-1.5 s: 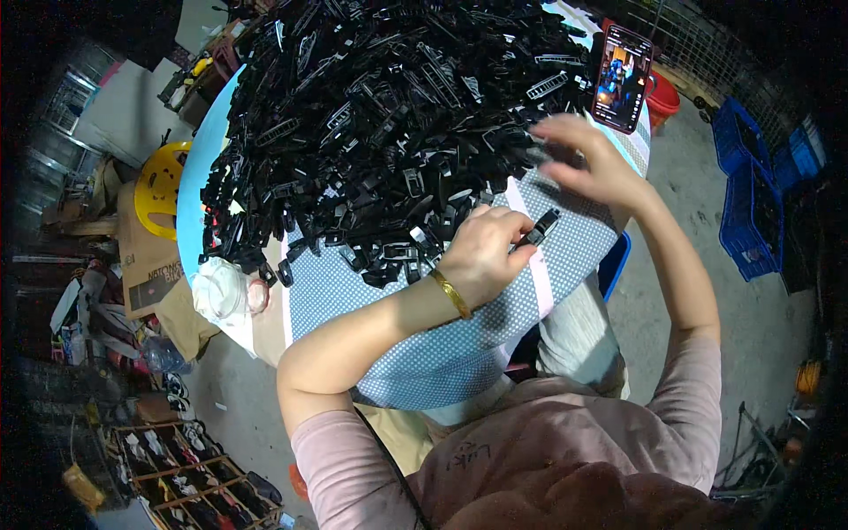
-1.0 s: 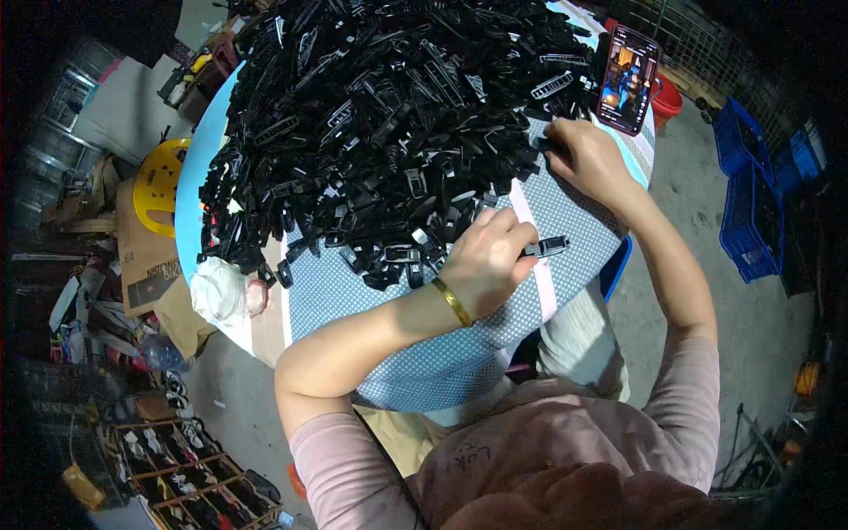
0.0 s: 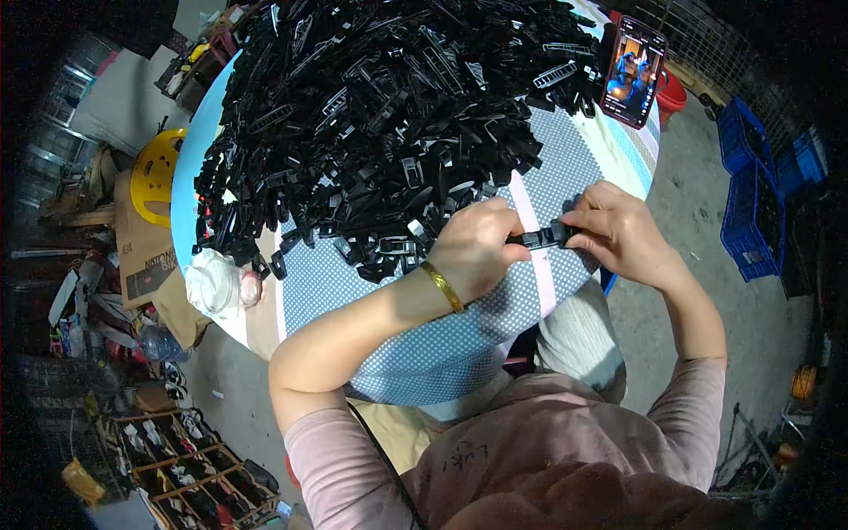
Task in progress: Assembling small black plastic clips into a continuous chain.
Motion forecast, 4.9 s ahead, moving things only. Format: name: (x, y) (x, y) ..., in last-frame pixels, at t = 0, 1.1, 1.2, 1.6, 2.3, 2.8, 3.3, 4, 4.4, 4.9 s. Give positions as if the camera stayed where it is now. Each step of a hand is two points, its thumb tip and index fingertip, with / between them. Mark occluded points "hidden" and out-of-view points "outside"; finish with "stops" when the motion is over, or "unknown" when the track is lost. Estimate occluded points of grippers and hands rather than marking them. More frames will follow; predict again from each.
long black plastic clip: (539, 238) (543, 271) (543, 271) (543, 271) (543, 271) hidden hidden hidden hidden hidden
long black plastic clip: hidden (392, 114) (386, 116) (527, 220) (541, 256) (545, 262) (547, 268) hidden hidden hidden
small black plastic clip cap: hidden (544, 165) (552, 164) (581, 201) (574, 283) (575, 265) hidden hidden hidden hidden
left hand: (526, 255)/(516, 234) (396, 127)/(389, 109) (392, 125)/(383, 108) (520, 250)/(540, 215) (524, 258)/(523, 239) (529, 273)/(524, 253) (528, 282)/(532, 258) (437, 251)/(403, 183) (448, 235)/(427, 181) (427, 237)/(422, 198)
right hand: (576, 250)/(570, 221) (555, 173)/(559, 162) (563, 177)/(568, 165) (584, 214)/(581, 189) (576, 293)/(578, 268) (575, 281)/(576, 254) (551, 285)/(552, 256) (458, 303)/(448, 257) (508, 233)/(509, 206) (521, 232)/(528, 207)

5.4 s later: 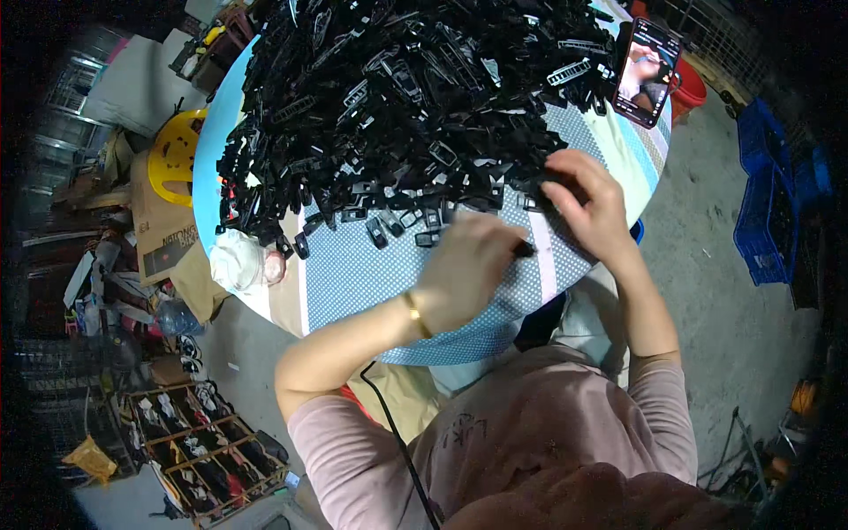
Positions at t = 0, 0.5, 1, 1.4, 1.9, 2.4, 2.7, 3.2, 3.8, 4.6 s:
long black plastic clip: (522, 248) (534, 254) (527, 256) (531, 259) (538, 272) (538, 272) (538, 272) (538, 272) hidden hidden
small black plastic clip cap: (554, 179) (566, 239) (554, 256) hidden hidden hidden hidden hidden hidden hidden
long black plastic clip: hidden hidden hidden hidden (448, 98) (542, 228) (527, 223) (531, 248) (532, 230) (543, 290)
small black plastic clip cap: hidden hidden hidden hidden (541, 201) (562, 225) (570, 216) (570, 208) (553, 225) hidden
left hand: (500, 263)/(519, 235) (534, 282)/(528, 242) (517, 274)/(510, 251) (520, 278)/(512, 261) (457, 111)/(441, 98) (526, 240)/(518, 219) (526, 237)/(532, 208) (513, 244)/(527, 229) (511, 247)/(509, 228) (469, 167)/(466, 154)
right hand: (552, 190)/(555, 167) (573, 251)/(573, 224) (562, 271)/(560, 246) (546, 277)/(545, 252) (541, 214)/(544, 192) (561, 234)/(566, 218) (571, 228)/(581, 209) (569, 220)/(576, 203) (556, 241)/(558, 214) (549, 298)/(548, 273)

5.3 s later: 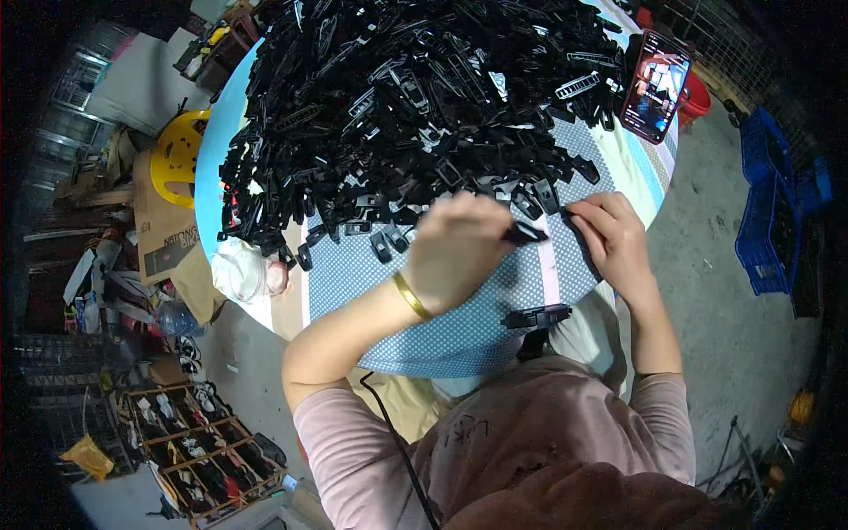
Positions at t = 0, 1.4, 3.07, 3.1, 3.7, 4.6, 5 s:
long black plastic clip: (526, 233) (532, 266) hidden hidden hidden hidden hidden
long black plastic clip: hidden hidden (538, 275) (533, 274) (529, 270) (531, 307) (531, 307)
small black plastic clip cap: hidden hidden (535, 198) (536, 198) (561, 270) hidden hidden
left hand: (502, 240)/(494, 221) (511, 275)/(510, 258) (526, 291)/(536, 264) (524, 289)/(532, 261) (517, 288)/(511, 270) (431, 135)/(420, 107) (395, 125)/(387, 111)
right hand: (577, 223)/(576, 209) (560, 283)/(563, 257) (546, 211)/(549, 188) (547, 208)/(550, 185) (568, 284)/(564, 257) (542, 298)/(538, 264) (545, 230)/(545, 205)

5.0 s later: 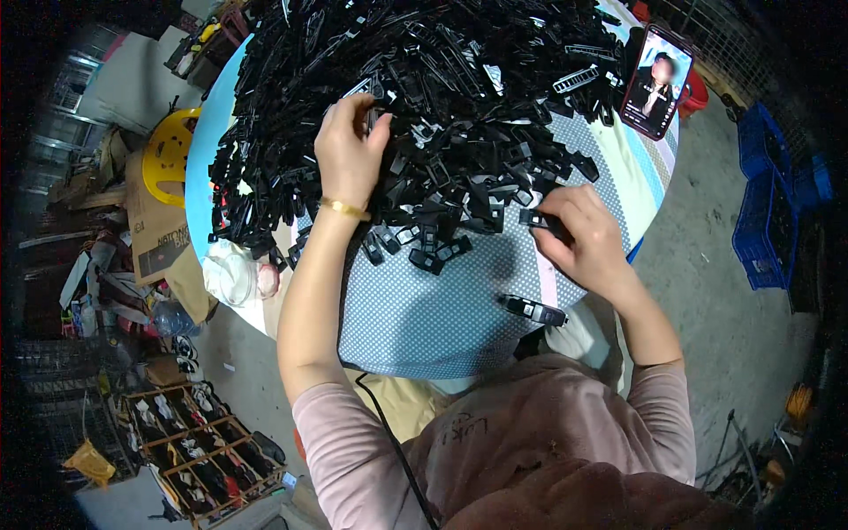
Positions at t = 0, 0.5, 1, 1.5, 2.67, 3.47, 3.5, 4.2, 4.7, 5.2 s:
long black plastic clip: (371, 119) (538, 248) (530, 269) (544, 275) (546, 308) stops
small black plastic clip cap: (537, 219) (575, 226) (552, 311) (569, 279) hidden hidden hidden hidden hidden hidden
long black plastic clip: hidden hidden hidden hidden (528, 178) (548, 260) (547, 260) (545, 262) (548, 259) (549, 281)
small black plastic clip cap: hidden hidden hidden hidden hidden (586, 175) (582, 189) (561, 244) (573, 257) hidden
left hand: (390, 120)/(382, 106) (526, 270)/(530, 247) (522, 275)/(542, 247) (528, 285)/(523, 265) (525, 251)/(541, 203) (529, 272)/(534, 250) (528, 272)/(533, 250) (530, 271)/(535, 250) (529, 270)/(531, 250) (538, 293)/(532, 270)
right hand: (545, 230)/(545, 205) (581, 236)/(585, 216) (559, 319)/(557, 292) (574, 293)/(578, 270) (554, 191)/(552, 162) (595, 194)/(593, 179) (595, 203)/(590, 189) (570, 263)/(560, 246) (579, 272)/(581, 247) (550, 204)/(549, 188)

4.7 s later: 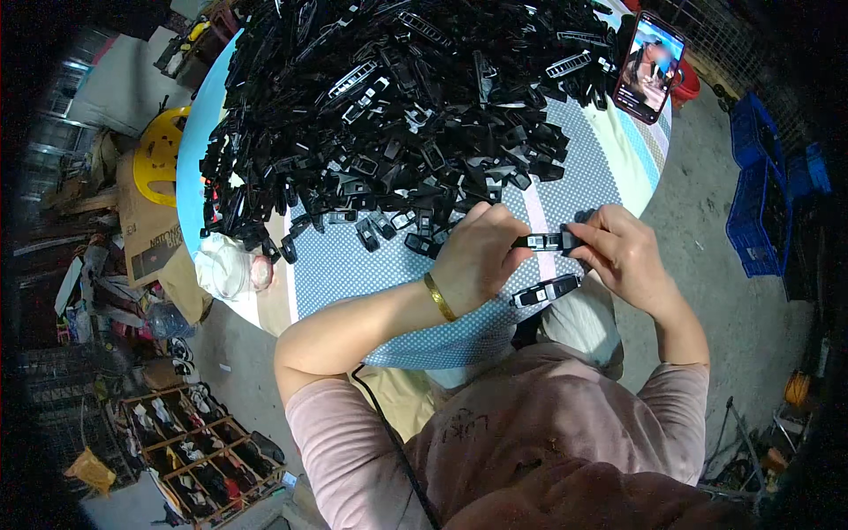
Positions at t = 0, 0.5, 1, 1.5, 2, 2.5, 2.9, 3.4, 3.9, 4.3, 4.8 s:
long black plastic clip: (545, 241) (546, 264) (547, 272) (547, 272) (547, 272) (547, 272) (547, 272) (547, 272) (547, 272) (553, 279) (551, 291)
long black plastic clip: hidden hidden (504, 75) (535, 218) (540, 231) (536, 227) (539, 225) (540, 249) (548, 251) (553, 259) (554, 270)
small black plastic clip cap: hidden hidden hidden hidden (558, 184) (558, 221) hidden hidden hidden hidden hidden
left hand: (526, 255)/(526, 234) (535, 277)/(529, 254) (532, 241)/(514, 178) (522, 247)/(534, 203) (520, 249)/(532, 222) (517, 242)/(519, 222) (519, 241)/(516, 224) (518, 264)/(516, 250) (538, 284)/(536, 239) (534, 289)/(546, 252) (535, 297)/(558, 259)
right hand: (576, 255)/(577, 230) (545, 186)/(543, 171) (498, 105)/(503, 50) (571, 198)/(568, 165) (581, 208)/(575, 191) (569, 236)/(563, 213) (561, 235)/(556, 215) (554, 216)/(546, 197) (406, 247)/(366, 216) (464, 201)/(440, 179) (522, 131)/(510, 105)

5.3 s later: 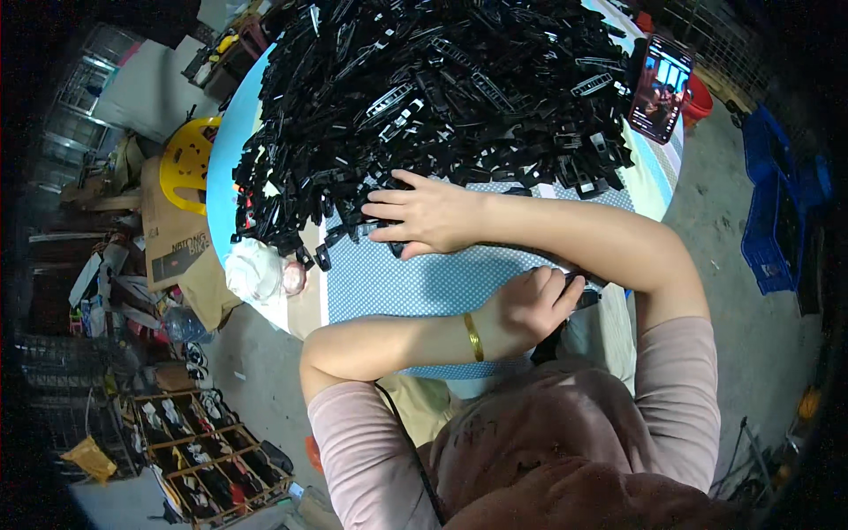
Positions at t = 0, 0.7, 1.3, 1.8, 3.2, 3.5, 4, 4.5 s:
long black plastic clip: hidden hidden hidden hidden (448, 233) (464, 246) stops
long black plastic clip: hidden hidden hidden hidden hidden hidden (385, 126) (443, 216)
left hand: (558, 306)/(574, 283) (558, 317)/(577, 292) (554, 347)/(566, 335) (381, 135)/(377, 110) (449, 252)/(435, 236) (421, 174)/(409, 163) (392, 148)/(376, 149) (435, 228)/(444, 199)
right hand: (407, 258)/(376, 231) (534, 226)/(529, 192) (469, 225)/(453, 199) (480, 181)/(468, 165) (472, 237)/(461, 222) (468, 192)/(462, 170) (491, 193)/(476, 178) (477, 188)/(459, 175)

